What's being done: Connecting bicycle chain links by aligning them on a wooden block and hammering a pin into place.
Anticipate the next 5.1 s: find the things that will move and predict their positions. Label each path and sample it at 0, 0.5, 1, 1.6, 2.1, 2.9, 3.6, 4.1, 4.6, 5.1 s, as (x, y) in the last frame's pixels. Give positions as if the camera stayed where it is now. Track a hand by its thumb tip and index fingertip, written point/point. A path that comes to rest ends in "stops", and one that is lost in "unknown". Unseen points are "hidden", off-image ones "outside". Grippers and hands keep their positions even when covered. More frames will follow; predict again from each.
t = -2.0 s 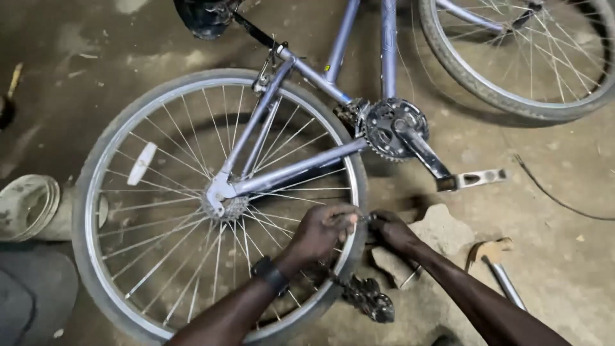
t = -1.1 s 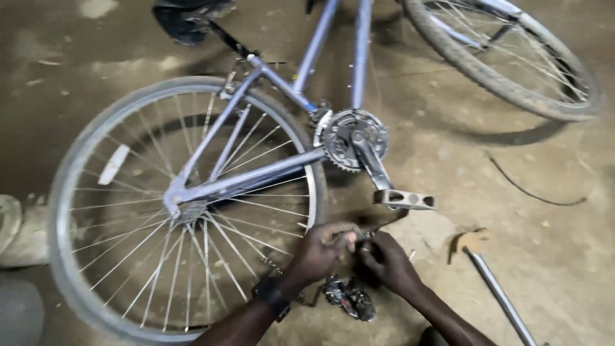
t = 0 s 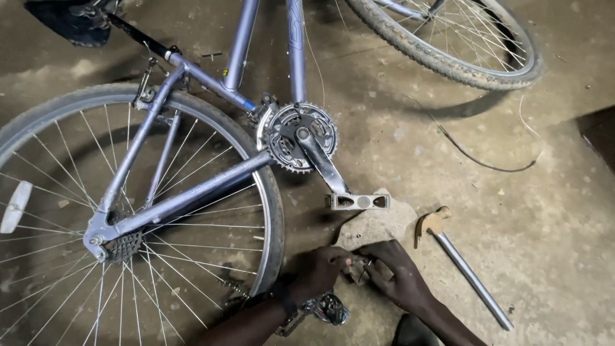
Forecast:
bicycle chain: (293, 323) (330, 288) (327, 285) (326, 286) (327, 285) (366, 242) (329, 297) (315, 311) (317, 289) (351, 258)
left hand: (346, 263)/(350, 261) (355, 243)/(360, 241) (350, 234)/(353, 232) (348, 234)/(350, 234) (349, 238)/(350, 235) (360, 250)/(363, 243) (357, 265)/(360, 254) (287, 270)/(289, 261) outside (342, 274)/(340, 253)
right hand: (365, 270)/(362, 255) (374, 246)/(373, 238) (369, 237)/(368, 232) (366, 239)/(366, 235) (366, 240)/(366, 235) (377, 247)/(373, 233) (376, 258)/(377, 245) (369, 266)/(368, 255) (359, 264)/(357, 251) (371, 258)/(368, 247)

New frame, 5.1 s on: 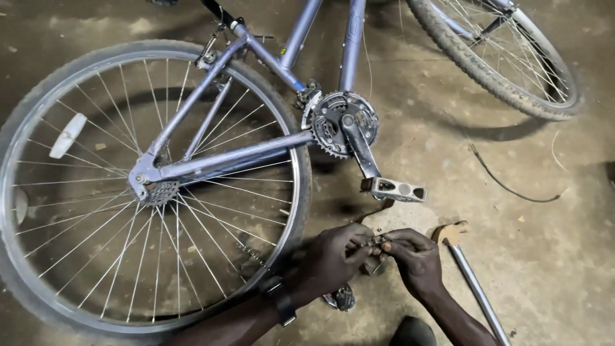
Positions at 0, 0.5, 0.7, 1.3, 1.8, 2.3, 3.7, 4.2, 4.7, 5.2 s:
bicycle chain: (373, 242) (373, 241) (372, 242) (371, 243) (370, 244) (367, 246) (362, 248) (328, 313) (386, 232) (380, 230)
left hand: (368, 253)/(369, 233) (365, 247)/(369, 237) (364, 246)/(369, 237) (363, 247)/(367, 236) (363, 248)/(365, 237) (362, 254)/(364, 238) (357, 257)/(360, 245) (370, 246)/(376, 251) (375, 227)/(378, 223) (369, 225)/(373, 227)
right hand: (388, 248)/(387, 238) (384, 249)/(384, 237) (384, 252)/(385, 237) (382, 252)/(384, 236) (379, 252)/(382, 238) (377, 251)/(375, 240) (371, 252)/(370, 245) (389, 243)/(389, 246) (393, 235)/(395, 230) (388, 235)/(390, 229)

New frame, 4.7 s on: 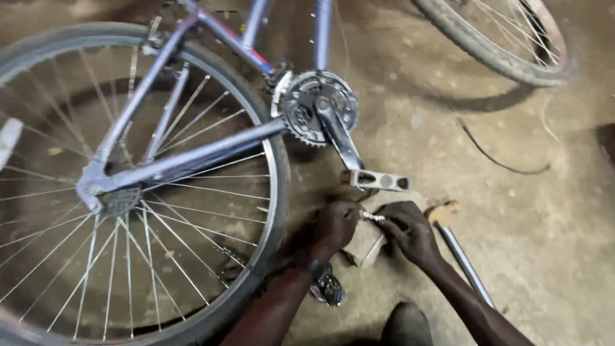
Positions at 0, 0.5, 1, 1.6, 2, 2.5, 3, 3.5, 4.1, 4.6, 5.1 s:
bicycle chain: (370, 217) (363, 215) (366, 219) (344, 224) (340, 225) (335, 226) (335, 228) (339, 235) (337, 266) (332, 269) (328, 265)
bicycle pedal on crank arm: (379, 181) (379, 181) (377, 178) (390, 152) (392, 154) (401, 151) (413, 147) stops
left hand: (359, 213)/(362, 208) (353, 211)/(356, 212) (358, 215)/(359, 214) (335, 219)/(335, 218) (332, 220)/(333, 220) (323, 216)/(325, 219) (322, 222)/(326, 223) (322, 241)/(325, 232) (312, 275)/(317, 266) (309, 278)/(315, 267) (306, 263)/(321, 261)
right hand: (376, 222)/(378, 216) (372, 221)/(373, 214) (382, 203)/(414, 162) (383, 171)/(401, 163) (382, 173)/(398, 166) (381, 181)/(406, 168) (348, 230)/(345, 229) (353, 244)/(349, 235) (355, 273)/(366, 238) (349, 278)/(361, 235) (355, 271)/(367, 224)

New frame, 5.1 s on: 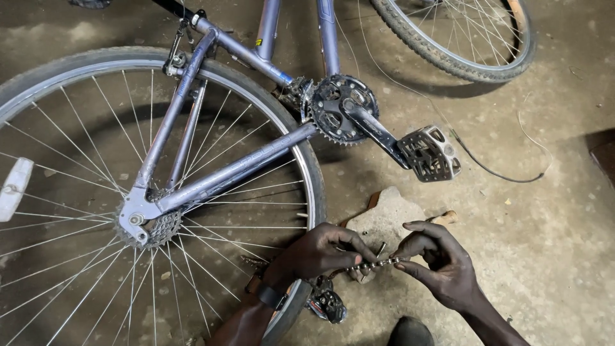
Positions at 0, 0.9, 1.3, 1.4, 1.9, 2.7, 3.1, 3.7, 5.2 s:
bicycle chain: (375, 264) (366, 232) (368, 233) (370, 233) (369, 250) (364, 251) (377, 247) (392, 231) (353, 294)
left hand: (357, 264)/(370, 261) (353, 232)/(358, 230) (356, 222)/(363, 228) (357, 226)/(364, 227) (365, 243)/(371, 248) (365, 241)/(374, 248) (370, 242)/(376, 244) (382, 232)/(382, 228) (346, 234)/(353, 235)
right hand: (399, 269)/(406, 224) (378, 241)/(374, 230) (374, 236)/(375, 233) (376, 236)/(378, 233) (388, 230)/(380, 235) (387, 226)/(377, 231) (393, 237)/(386, 234) (402, 235)/(400, 232) (363, 243)/(368, 237)

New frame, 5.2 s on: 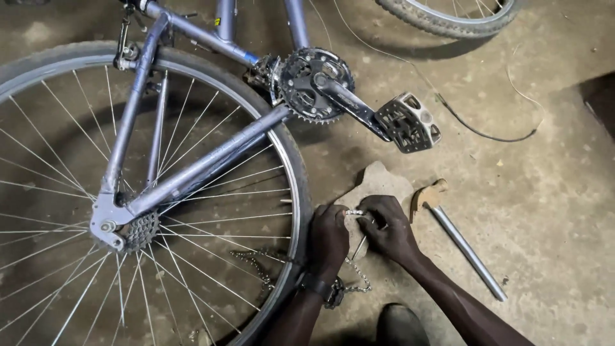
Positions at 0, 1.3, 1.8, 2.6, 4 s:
bicycle chain: (354, 269) (348, 271) (346, 266) (348, 269) (343, 262)
claw hammer with metal handle: (457, 238) (457, 238) (457, 238) (457, 238) (430, 208)
long steel nail: (358, 248) (363, 262) (403, 217) (408, 238) (408, 268)
right hand: (359, 218)/(362, 212) (364, 248)/(358, 244) (381, 220)/(378, 202) (372, 211)/(369, 217) (434, 221)/(436, 215)

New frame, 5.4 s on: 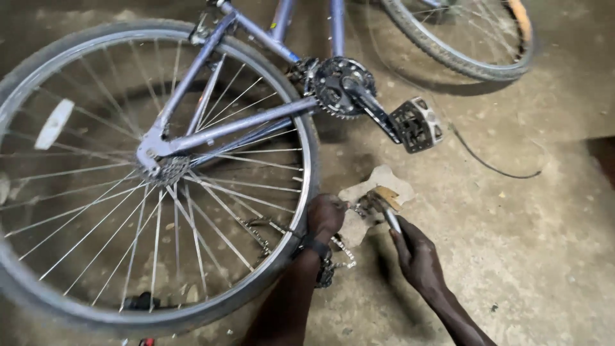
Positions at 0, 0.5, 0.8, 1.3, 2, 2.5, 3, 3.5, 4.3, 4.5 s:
bicycle chain: (340, 245) (342, 249) (337, 252) (338, 253) (341, 254) (343, 255) (344, 254) (348, 248) (345, 254) (347, 255)
claw hammer with metal handle: (394, 223) (408, 224) (443, 234) (442, 251) (442, 251) (442, 251) (442, 251) (446, 238) (444, 253) (410, 223)
left hand: (347, 206)/(340, 209) (345, 205)/(339, 205) (347, 204)/(343, 197) (347, 204)/(347, 207) (338, 199)/(341, 201) (344, 198)/(348, 202) (346, 197)/(349, 201) (354, 202)/(355, 206) stops
right hand: (393, 234)/(392, 218) (404, 232)/(411, 217) (437, 247)/(447, 230) (367, 224)/(364, 216) (367, 203)/(365, 192) (365, 204)/(365, 198) (364, 201)/(364, 196) (436, 235)/(446, 218) (430, 239)/(428, 228) (403, 227)/(402, 217)

